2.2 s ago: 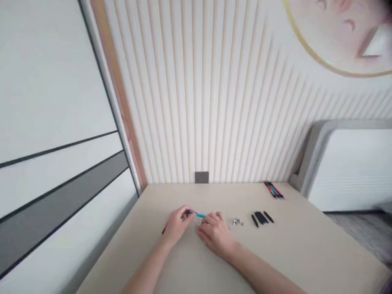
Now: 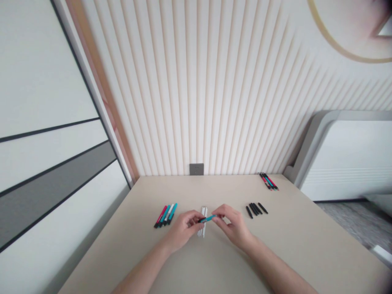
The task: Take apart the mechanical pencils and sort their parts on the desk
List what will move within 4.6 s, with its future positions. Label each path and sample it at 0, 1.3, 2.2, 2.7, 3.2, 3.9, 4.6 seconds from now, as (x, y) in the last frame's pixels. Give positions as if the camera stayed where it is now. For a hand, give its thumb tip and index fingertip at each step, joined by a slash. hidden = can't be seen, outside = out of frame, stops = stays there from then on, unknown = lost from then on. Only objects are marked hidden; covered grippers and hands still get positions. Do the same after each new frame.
teal pencil barrel: (206, 220) (197, 209) (198, 210) (199, 211) (199, 211) stops
thin white refill tube: (205, 228) (205, 228) (204, 248) (211, 212) (212, 211) (214, 212) (214, 214)
left hand: (205, 225)/(206, 222) (192, 212)/(194, 211) (193, 214)/(194, 212) (194, 214)/(194, 213) (194, 214)/(194, 213) (195, 215)/(195, 214) (196, 217)/(197, 216)
right hand: (214, 220)/(212, 218) (206, 230)/(204, 233) (204, 247)/(206, 250) (218, 216)/(215, 216) (219, 215)/(216, 215) (217, 217)/(213, 207) (219, 214)/(215, 210)

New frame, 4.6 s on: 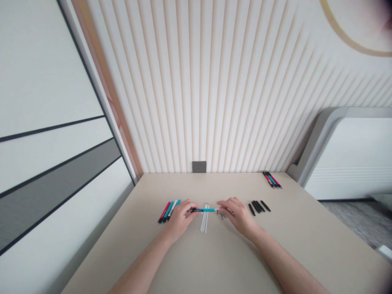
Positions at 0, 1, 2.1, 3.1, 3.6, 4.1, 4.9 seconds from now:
teal pencil barrel: (204, 210) (204, 209) (199, 202) (198, 202) (196, 200) (194, 199) (200, 202)
thin white refill tube: (217, 210) (217, 210) (215, 202) (215, 201) (212, 197) (210, 195) (215, 200)
small metal spring: hidden hidden hidden (222, 198) (216, 190) (219, 194) (231, 197)
left hand: (199, 212)/(199, 212) (198, 210)/(199, 209) (195, 205)/(195, 204) (194, 205)/(194, 204) (192, 203)/(192, 202) (189, 202)/(189, 200) (194, 205)/(195, 204)
right hand: (221, 210)/(218, 206) (222, 207)/(217, 204) (217, 213)/(217, 214) (227, 197)/(224, 197) (222, 189)/(218, 190) (221, 194)/(220, 196) (232, 197)/(231, 199)

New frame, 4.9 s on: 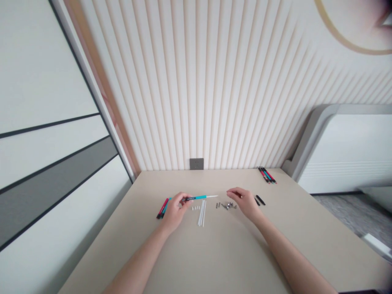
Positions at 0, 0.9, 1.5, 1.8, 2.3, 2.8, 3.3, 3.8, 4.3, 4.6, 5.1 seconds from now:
thin white refill tube: (212, 196) (212, 198) (213, 199) (212, 197) (212, 197) (212, 199) (213, 204) (213, 202) (210, 198) stops
small metal spring: (227, 193) (220, 197) (219, 198) (220, 196) (220, 196) (219, 198) (216, 204) (218, 203) (215, 198) stops
black pencil grip: (247, 203) (247, 203) (247, 203) (247, 203) (247, 203) (247, 203) (247, 203) (246, 201) (246, 199) (245, 198) (228, 194)
right hand: (228, 193)/(227, 195) (221, 198)/(220, 196) (221, 200)/(220, 197) (224, 197)/(222, 195) (223, 197)/(221, 196) (221, 199)/(220, 198) (217, 204)/(217, 204) (227, 194)/(224, 200) (245, 199)/(242, 198) (243, 196)/(241, 198) (233, 193)/(230, 192)

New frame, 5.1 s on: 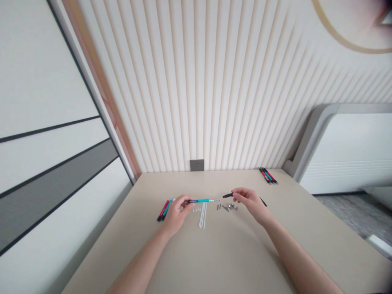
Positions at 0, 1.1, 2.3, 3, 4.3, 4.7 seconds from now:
teal pencil barrel: (198, 201) (201, 204) (201, 205) (204, 207) (204, 209) (201, 203)
black pencil grip: (228, 195) (218, 203) (218, 205) (219, 206) (219, 210) (217, 202)
left hand: (193, 204)/(194, 202) (195, 207)/(197, 205) (196, 207)/(197, 205) (197, 209)/(199, 207) (197, 212)/(198, 209) (195, 206)/(195, 205)
right hand: (234, 194)/(231, 194) (223, 206)/(222, 203) (221, 208)/(219, 202) (223, 203)/(222, 214) (223, 207)/(225, 218) (235, 198)/(233, 199)

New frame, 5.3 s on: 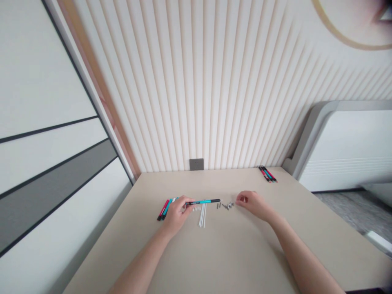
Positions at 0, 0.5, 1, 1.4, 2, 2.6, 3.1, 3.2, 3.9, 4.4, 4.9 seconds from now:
teal pencil barrel: (200, 202) (200, 202) (201, 203) (202, 204) (202, 203) (202, 206) (196, 198) (198, 200) (202, 209) (208, 208) (209, 209)
black pencil grip: (216, 201) (216, 200) (216, 202) (217, 203) (217, 202) (217, 206) (204, 214) (203, 216) (205, 227) (210, 226) (212, 228)
silver cone tip: (236, 202) (224, 200) (222, 201) (224, 203) (223, 202) (223, 206) (207, 219) (205, 223) (206, 235) (211, 233) (213, 234)
left hand: (194, 206)/(194, 204) (194, 206)/(194, 204) (194, 207)/(195, 204) (195, 208)/(196, 206) (195, 207)/(195, 205) (195, 208)/(194, 206) (195, 200)/(188, 184) (197, 203)/(192, 186) (203, 210)/(194, 189) (210, 220)/(202, 193) (212, 221)/(203, 193)
right hand: (237, 201)/(238, 204) (225, 200)/(223, 199) (223, 203)/(221, 203) (224, 200)/(225, 210) (225, 200)/(223, 208) (224, 204)/(227, 217) (208, 220)/(214, 230) (206, 223)/(212, 233) (204, 210)/(201, 192) (208, 210)/(206, 190) (207, 211)/(205, 196)

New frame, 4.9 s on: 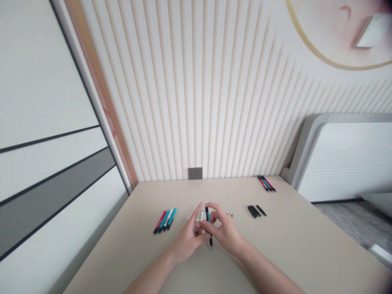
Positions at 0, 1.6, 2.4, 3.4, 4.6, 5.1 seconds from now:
teal pencil barrel: (208, 220) (197, 212) (261, 183) (261, 182) (263, 177) (262, 177)
black pencil grip: (211, 241) (213, 213) (269, 190) (267, 190) (267, 186) (266, 184)
left hand: (211, 234)/(202, 203) (194, 215)/(197, 212) (188, 211)/(190, 211) (189, 211)/(191, 212) (194, 213)/(195, 207) unknown
right hand: (206, 223)/(204, 206) (212, 215)/(210, 214) (268, 190)/(268, 191) (270, 193)/(269, 197) (272, 189)/(270, 191) (277, 193)/(271, 194)

